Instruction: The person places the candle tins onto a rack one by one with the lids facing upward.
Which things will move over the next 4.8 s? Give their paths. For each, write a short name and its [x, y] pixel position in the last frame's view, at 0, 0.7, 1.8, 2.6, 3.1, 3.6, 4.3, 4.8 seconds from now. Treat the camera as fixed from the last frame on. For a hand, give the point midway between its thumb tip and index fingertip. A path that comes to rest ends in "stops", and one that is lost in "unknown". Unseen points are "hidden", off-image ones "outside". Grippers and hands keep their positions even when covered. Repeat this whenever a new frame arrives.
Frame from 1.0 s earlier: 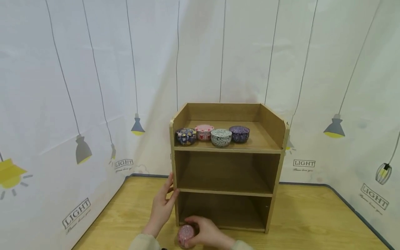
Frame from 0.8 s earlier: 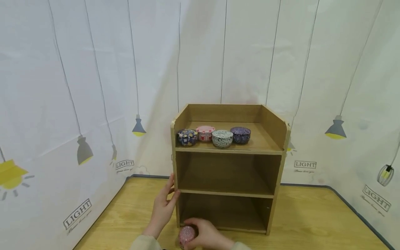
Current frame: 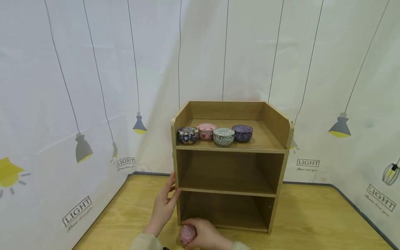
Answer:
pink candle tin with red hearts: [188, 235] [190, 233] [193, 227] [195, 222] [196, 218] [197, 216] [198, 212] [199, 209]
right hand: [185, 230] [187, 228] [191, 223] [192, 217] [193, 213] [193, 211] [194, 207] [196, 205]

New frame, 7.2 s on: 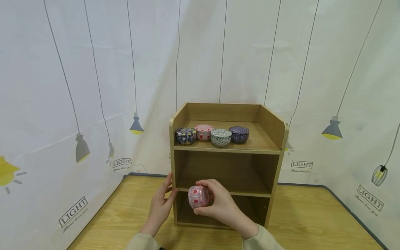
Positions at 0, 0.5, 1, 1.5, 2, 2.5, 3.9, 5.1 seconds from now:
pink candle tin with red hearts: [199, 197] [200, 195] [201, 193] [202, 191] [202, 189] [204, 187] [209, 183] [215, 178]
right hand: [196, 193] [196, 192] [198, 190] [200, 187] [199, 186] [201, 184] [206, 181] [213, 175]

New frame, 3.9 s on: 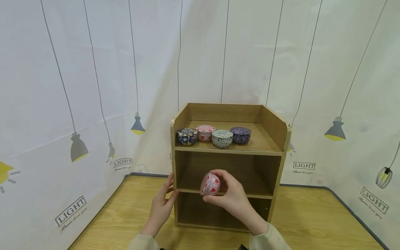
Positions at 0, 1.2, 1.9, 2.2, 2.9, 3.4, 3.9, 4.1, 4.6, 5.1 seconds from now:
pink candle tin with red hearts: [210, 184] [216, 179] [219, 178] [220, 177] [224, 176] [226, 175] [229, 174] [230, 173] [235, 171] [242, 165]
right hand: [207, 182] [214, 176] [217, 175] [218, 173] [221, 172] [224, 170] [227, 169] [228, 168] [234, 167] [240, 161]

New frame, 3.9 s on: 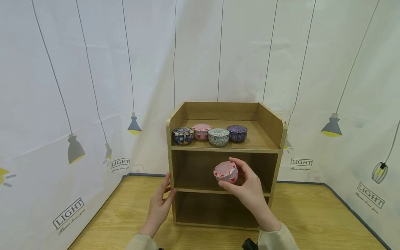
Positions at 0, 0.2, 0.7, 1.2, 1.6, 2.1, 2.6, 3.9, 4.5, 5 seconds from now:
pink candle tin with red hearts: [226, 172] [227, 172] [232, 169] [239, 163] [243, 159] [251, 152] [254, 147] [257, 142] [257, 140] [257, 138]
right hand: [224, 168] [225, 167] [231, 165] [237, 160] [241, 155] [248, 148] [252, 143] [255, 137] [255, 136] [255, 134]

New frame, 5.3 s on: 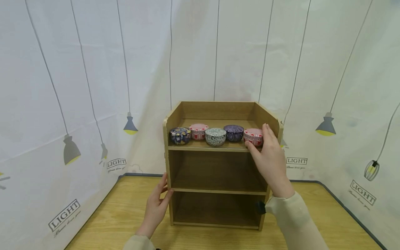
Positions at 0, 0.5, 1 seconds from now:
right hand: [253, 133] [253, 134] [256, 142]

